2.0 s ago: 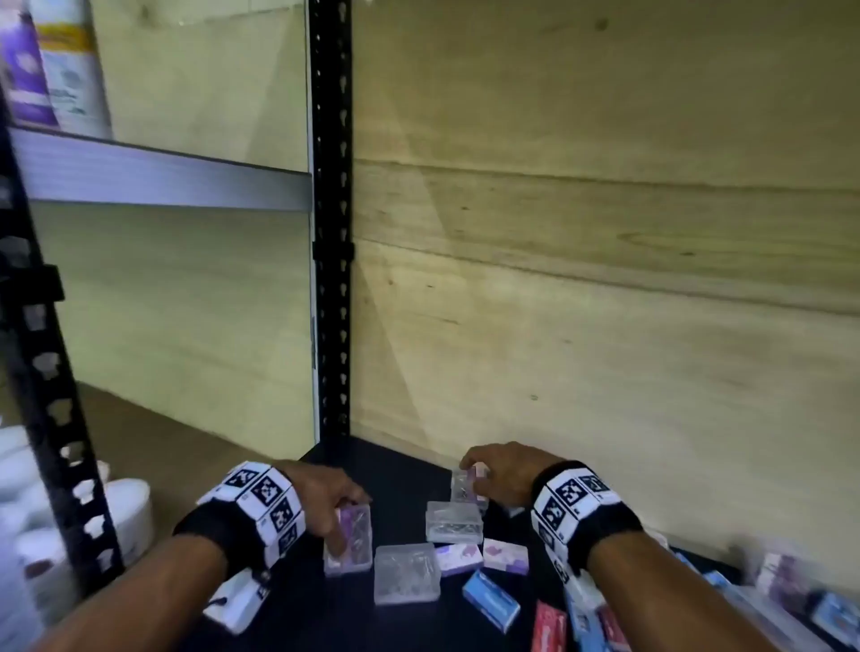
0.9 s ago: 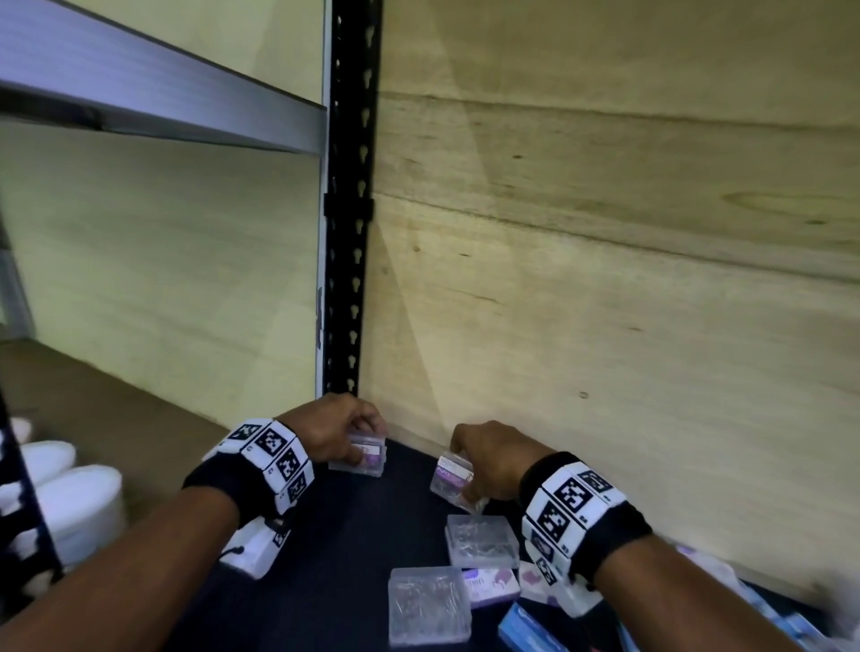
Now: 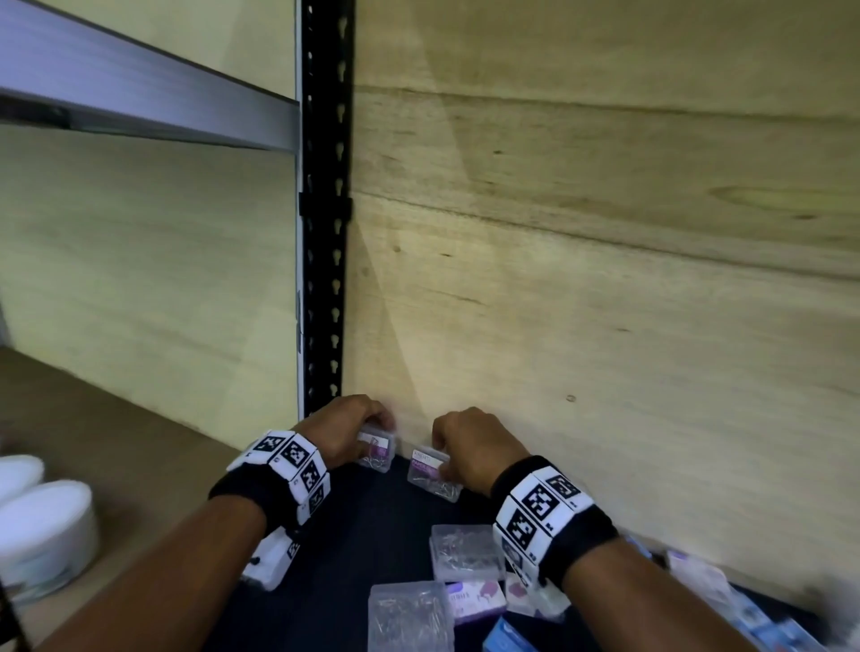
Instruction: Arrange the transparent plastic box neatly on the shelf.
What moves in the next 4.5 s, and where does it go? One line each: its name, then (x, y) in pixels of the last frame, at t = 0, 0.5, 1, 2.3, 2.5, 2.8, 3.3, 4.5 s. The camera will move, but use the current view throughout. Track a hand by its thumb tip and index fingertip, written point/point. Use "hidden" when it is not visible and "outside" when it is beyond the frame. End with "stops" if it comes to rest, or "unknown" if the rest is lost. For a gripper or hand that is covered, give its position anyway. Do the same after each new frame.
clear plastic box with purple label: (410, 618) (410, 618) (410, 618) (376, 548) (374, 546) (368, 528) (350, 478) (353, 466)
clear plastic box with purple label: (465, 553) (465, 553) (464, 552) (462, 532) (464, 530) (463, 528) (433, 510) (419, 496)
left hand: (375, 449)/(392, 424) (369, 452)/(388, 410) (404, 576)/(398, 543) (369, 523)/(377, 540) (392, 533)/(370, 536) (355, 542)/(356, 515) (337, 482)/(339, 456) (337, 456)/(344, 437)
right hand: (440, 471)/(443, 443) (439, 467)/(446, 438) (463, 549)/(459, 521) (467, 525)/(472, 530) (458, 528)/(475, 531) (483, 550)/(482, 530) (443, 521)/(461, 494) (431, 508)/(444, 481)

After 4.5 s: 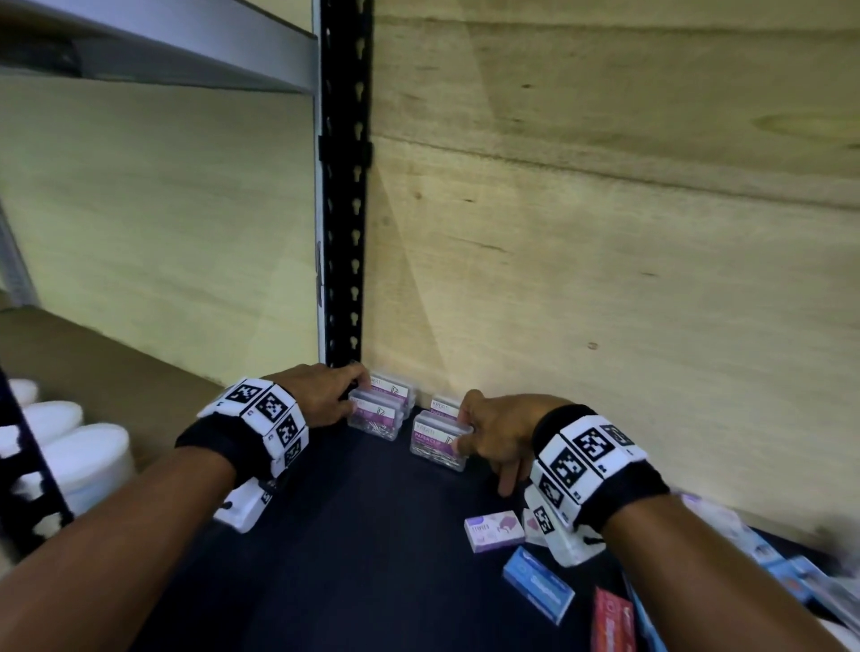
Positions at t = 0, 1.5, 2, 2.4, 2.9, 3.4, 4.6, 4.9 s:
clear plastic box with purple label: hidden hidden (733, 544) (731, 541) (735, 542) (617, 500) (346, 470) (359, 468)
clear plastic box with purple label: hidden hidden outside outside outside (798, 539) (448, 485) (449, 486)
left hand: (360, 403)/(365, 387) (460, 416)/(446, 412) (689, 510)/(659, 492) (749, 557)/(704, 506) (742, 567)/(715, 509) (616, 469)/(605, 485) (372, 472)/(367, 444) (367, 486)/(373, 430)
right hand: (452, 451)/(463, 427) (572, 475)/(581, 474) (830, 559)/(827, 545) outside outside (766, 502)/(768, 508) (459, 474)/(465, 472) (453, 485)/(475, 479)

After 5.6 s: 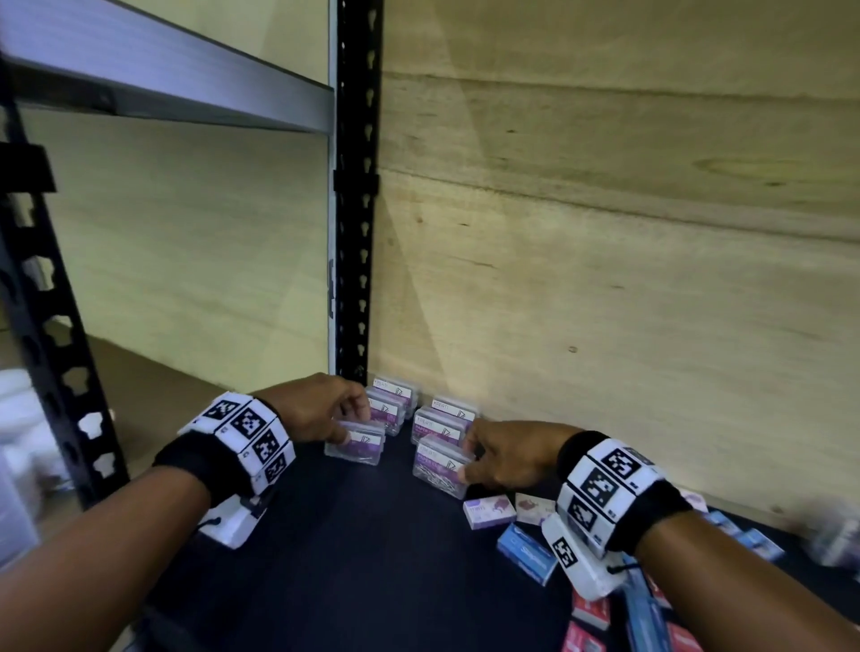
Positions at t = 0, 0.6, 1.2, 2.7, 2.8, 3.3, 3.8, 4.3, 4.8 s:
clear plastic box with purple label: (442, 467) (427, 460) (426, 455) (419, 450) stops
clear plastic box with purple label: hidden hidden hidden (727, 578) (731, 579) (733, 579) (719, 559) (573, 483) (366, 491)
clear plastic box with purple label: hidden hidden hidden outside outside outside outside (706, 524) (457, 501)
left hand: (350, 439)/(366, 419) (347, 428)/(370, 415) (356, 427)/(378, 393) (740, 600)/(718, 549) (738, 606)/(716, 549) (731, 619)/(722, 553) (730, 586)/(747, 536) (562, 501)/(564, 461) (364, 503)/(364, 464)
right hand: (455, 475)/(469, 461) (441, 465)/(450, 448) (437, 471)/(448, 433) outside outside outside outside (700, 521)/(710, 528) (461, 500)/(463, 471)

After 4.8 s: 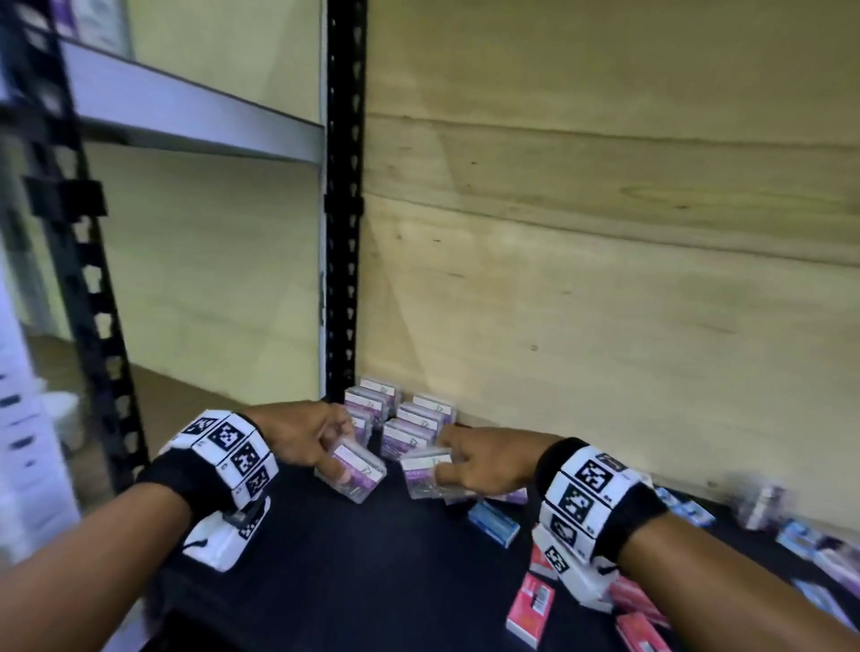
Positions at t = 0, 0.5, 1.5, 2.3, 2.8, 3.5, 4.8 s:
clear plastic box with purple label: (352, 469) (325, 458) (330, 445) stops
clear plastic box with purple label: (430, 473) (396, 469) (387, 465) stops
clear plastic box with purple label: (761, 505) (761, 505) (761, 505) (761, 505) (761, 505) (766, 504) (476, 459)
clear plastic box with purple label: hidden hidden hidden hidden outside outside (577, 469)
left hand: (350, 480)/(350, 449) (322, 470)/(321, 445) (317, 449)/(327, 425) (416, 414)/(422, 397) (667, 474)/(663, 456) (774, 506)/(785, 475) (492, 442)/(512, 421)
right hand: (433, 473)/(437, 451) (394, 472)/(411, 447) (393, 460)/(409, 455) (511, 468)/(515, 453) (812, 539)/(812, 520) outside (576, 453)/(560, 465)

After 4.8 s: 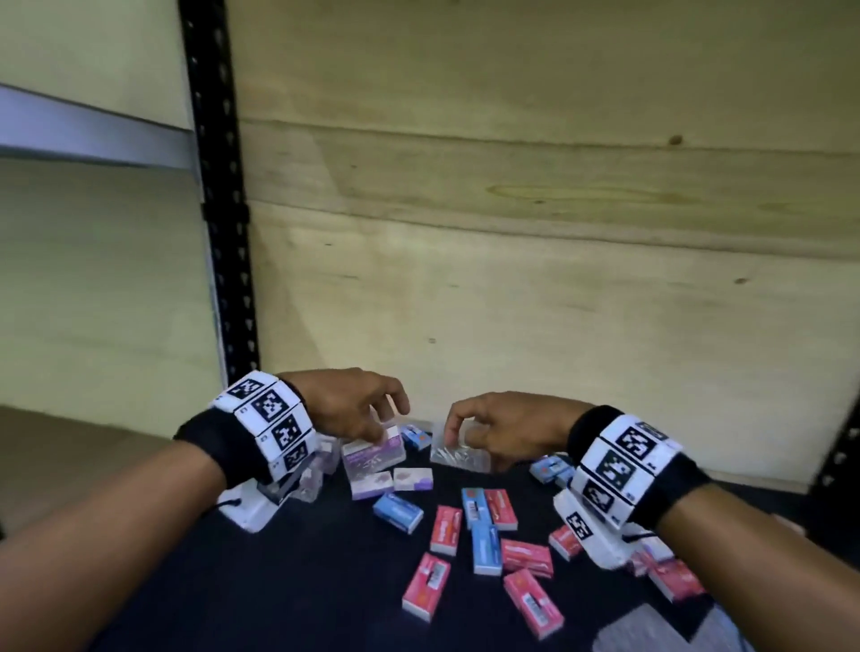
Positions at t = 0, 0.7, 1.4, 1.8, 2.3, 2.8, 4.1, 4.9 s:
clear plastic box with purple label: (374, 454) (217, 522) (210, 522) (181, 508) (177, 495) stops
clear plastic box with purple label: (461, 449) (335, 523) (330, 532) (294, 526) (270, 507) stops
clear plastic box with purple label: (640, 632) hidden hidden hidden hidden hidden outside outside
clear plastic box with purple label: (719, 633) hidden hidden hidden hidden hidden outside outside
left hand: (386, 435)/(407, 413) (242, 513)/(274, 482) (204, 522)/(237, 489) (175, 507)/(209, 478) (172, 492)/(205, 468) (214, 462)/(228, 440) outside/(648, 593) outside/(670, 641)
right hand: (461, 435)/(449, 447) (323, 531)/(346, 506) (339, 532)/(340, 500) (295, 524)/(302, 498) (268, 502)/(276, 479) (291, 491)/(306, 469) (718, 635)/(707, 580) outside/(736, 643)

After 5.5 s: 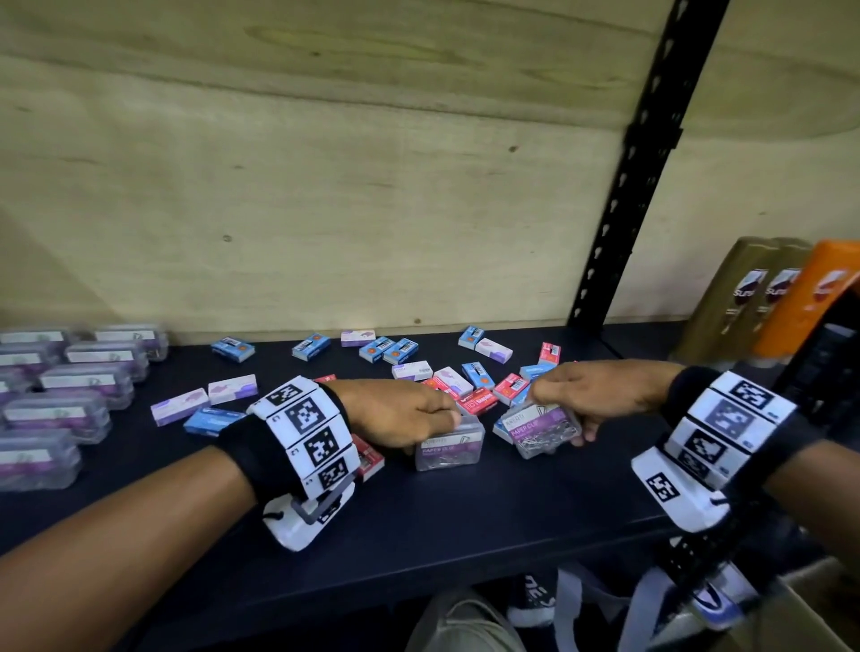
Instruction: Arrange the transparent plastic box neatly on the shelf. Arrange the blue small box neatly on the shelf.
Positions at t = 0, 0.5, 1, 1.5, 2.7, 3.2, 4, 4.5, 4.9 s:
clear plastic box with purple label: (449, 442) (429, 419) (145, 414) outside outside hidden hidden hidden hidden
clear plastic box with purple label: (540, 426) (511, 392) (286, 391) (56, 497) outside outside stops
left hand: (466, 418)/(454, 440) (429, 423)/(435, 406) (144, 419)/(170, 393) outside outside (68, 399)/(91, 377) (202, 414)/(231, 393) (206, 423)/(227, 405) (206, 424)/(230, 408)
right hand: (533, 395)/(544, 434) (505, 375)/(496, 387) (272, 387)/(262, 380) (23, 500)/(35, 472) outside (238, 368)/(245, 355) (327, 347)/(303, 336) (318, 361)/(306, 348) (327, 360)/(322, 344)

